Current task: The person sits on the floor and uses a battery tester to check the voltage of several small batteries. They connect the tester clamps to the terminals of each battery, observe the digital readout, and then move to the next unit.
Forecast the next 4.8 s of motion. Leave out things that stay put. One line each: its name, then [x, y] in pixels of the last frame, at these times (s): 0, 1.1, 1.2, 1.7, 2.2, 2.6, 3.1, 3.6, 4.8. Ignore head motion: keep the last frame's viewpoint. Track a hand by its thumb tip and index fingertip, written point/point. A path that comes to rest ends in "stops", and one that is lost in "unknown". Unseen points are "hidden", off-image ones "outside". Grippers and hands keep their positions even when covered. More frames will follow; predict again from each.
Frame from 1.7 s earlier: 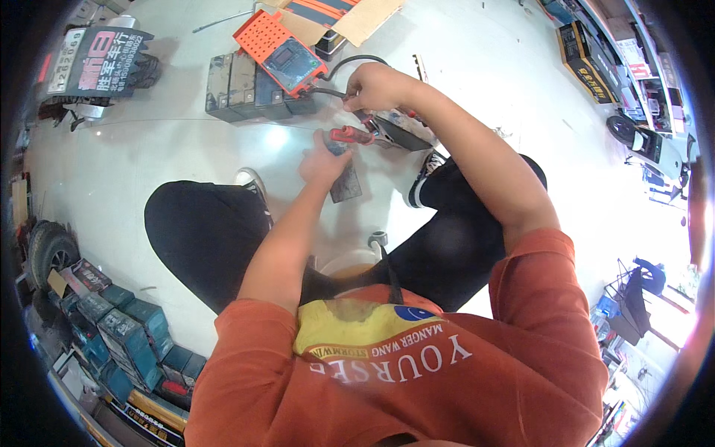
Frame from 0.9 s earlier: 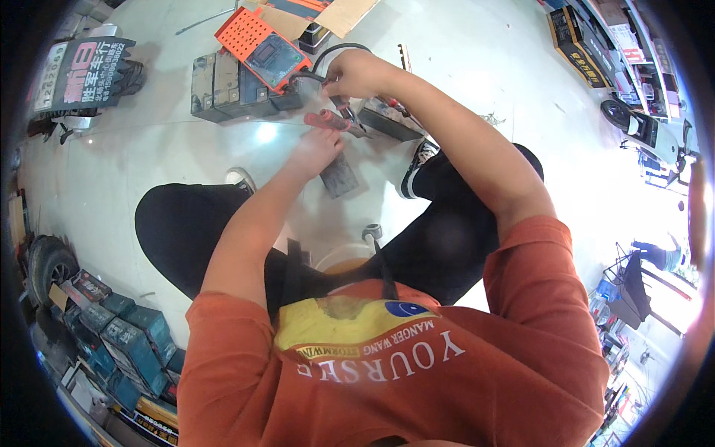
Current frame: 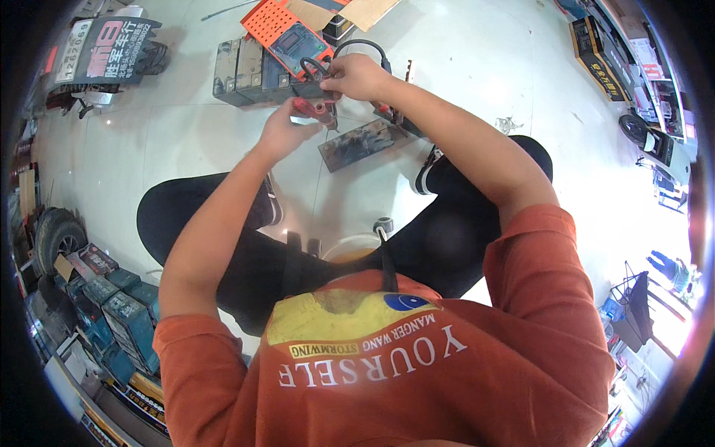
red tester clamp: [331, 107] [324, 126] [324, 126] [324, 126] [324, 126] [324, 126] [324, 126] [326, 136] [325, 151]
red-handled screwdriver: [311, 110] [303, 131] [302, 131] [307, 133] [309, 133] [309, 134] [312, 139] [318, 146] [307, 144]
left hand: [316, 127]/[305, 109] [307, 136]/[305, 130] [306, 135]/[305, 130] [308, 135]/[306, 130] [306, 132]/[305, 127] [306, 130]/[304, 125] [307, 133]/[305, 127] [312, 136]/[309, 130] [304, 81]/[309, 85]
right hand: [323, 86]/[331, 82] [332, 64]/[344, 65] [333, 65]/[345, 65] [340, 60]/[345, 58] [344, 61]/[349, 62] [345, 63]/[350, 63] [333, 74]/[343, 76] [328, 129]/[336, 120] [329, 137]/[338, 123]

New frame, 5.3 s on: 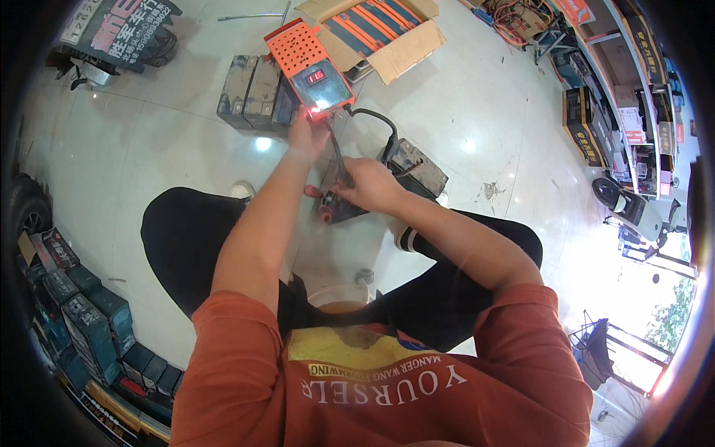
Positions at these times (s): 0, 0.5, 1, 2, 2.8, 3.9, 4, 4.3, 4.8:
orange battery tester: [309, 69] [309, 69] [304, 69] [299, 79] stops
left hand: [299, 102]/[318, 109] [310, 107]/[321, 123] [297, 108]/[304, 116] [324, 137]/[283, 111] [327, 131]/[290, 108] stops

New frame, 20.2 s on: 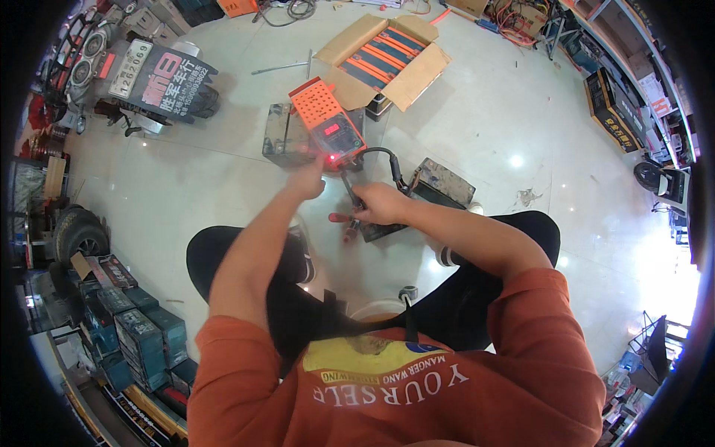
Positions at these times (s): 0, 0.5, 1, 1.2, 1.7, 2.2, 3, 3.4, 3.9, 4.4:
red tester clamp: [352, 226] [360, 198] [329, 196] [336, 196] [351, 205] [358, 218] [324, 208] [328, 207] [334, 205] [347, 208]
black tester clamp with copper handle: [403, 186] [403, 186] [372, 193] [371, 196] [371, 205] [372, 204] [355, 211] [360, 207] [363, 208] [375, 207]
red-handled screwdriver: [340, 218] [342, 200] [340, 203] [339, 205] [337, 208] [341, 224] [307, 214] [311, 211] [318, 212] [333, 214]
dusty black battery: [385, 226] [385, 226] [385, 226] [385, 226] [385, 226] [385, 226] [390, 220] [389, 219] [425, 218] [434, 215]
left hand: [318, 183]/[319, 153] [325, 163]/[328, 149] [339, 172]/[333, 144] [347, 186]/[335, 150] [355, 197]/[354, 180] [369, 213]/[364, 204] [343, 201]/[341, 192] [346, 198]/[342, 190] [355, 200]/[351, 186] [368, 202]/[360, 190]
right hand: [355, 215]/[361, 200] [355, 188]/[361, 178] [335, 159]/[348, 165] [338, 161]/[349, 170] [344, 163]/[348, 171] [356, 153]/[354, 163] [401, 207]/[402, 186] [394, 226]/[388, 212] [428, 227]/[432, 208] [431, 206]/[433, 185]

